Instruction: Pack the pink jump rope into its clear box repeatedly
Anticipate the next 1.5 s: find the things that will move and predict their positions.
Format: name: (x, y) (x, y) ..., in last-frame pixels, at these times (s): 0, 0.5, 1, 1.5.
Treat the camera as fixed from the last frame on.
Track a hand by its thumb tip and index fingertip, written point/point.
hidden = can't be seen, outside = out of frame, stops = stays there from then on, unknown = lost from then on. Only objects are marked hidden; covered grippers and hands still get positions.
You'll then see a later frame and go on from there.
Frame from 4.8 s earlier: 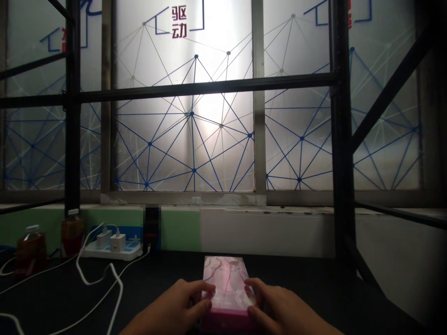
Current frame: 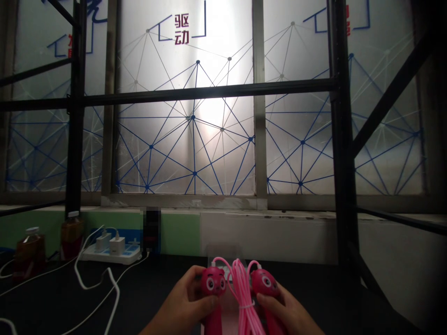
pink jump rope: (241, 298) (237, 300) (232, 311) (232, 322)
left hand: (220, 301)/(216, 282) (219, 292)/(217, 280) (225, 314)/(225, 303) (221, 326)/(214, 325)
right hand: (257, 294)/(248, 282) (261, 291)/(245, 280) (252, 332)/(232, 297) (248, 331)/(240, 316)

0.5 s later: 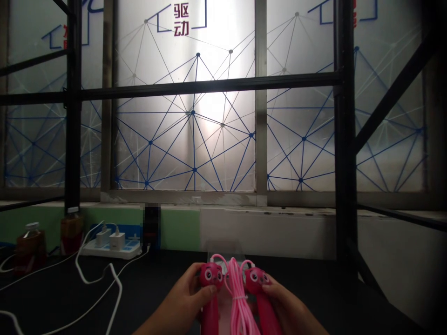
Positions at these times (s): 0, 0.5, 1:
pink jump rope: (237, 296) (232, 307) (232, 317)
left hand: (219, 287)/(217, 276) (225, 309)/(224, 299) (220, 321)/(214, 320)
right hand: (261, 287)/(245, 276) (251, 327)/(232, 293) (247, 326)/(239, 311)

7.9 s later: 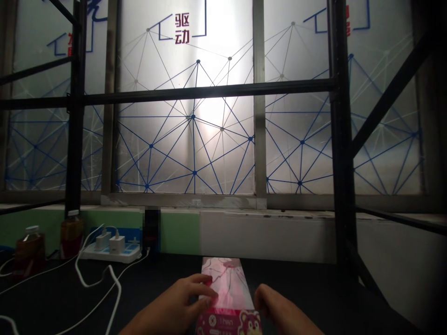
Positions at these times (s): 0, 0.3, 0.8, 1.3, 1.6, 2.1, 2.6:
pink jump rope: (225, 289) (225, 286) stops
left hand: (214, 301)/(221, 302) outside/(218, 297) (206, 325)/(216, 304) outside/(214, 302) (203, 319)/(213, 303) (199, 317)/(208, 316) (203, 328)/(210, 319)

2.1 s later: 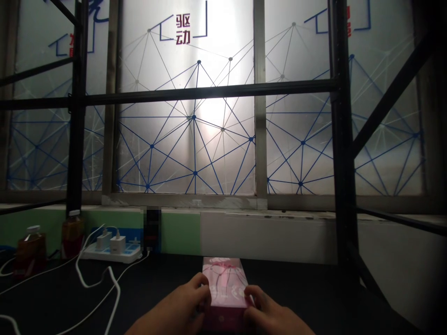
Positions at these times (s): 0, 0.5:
left hand: (200, 317)/(209, 316) (204, 328)/(211, 320)

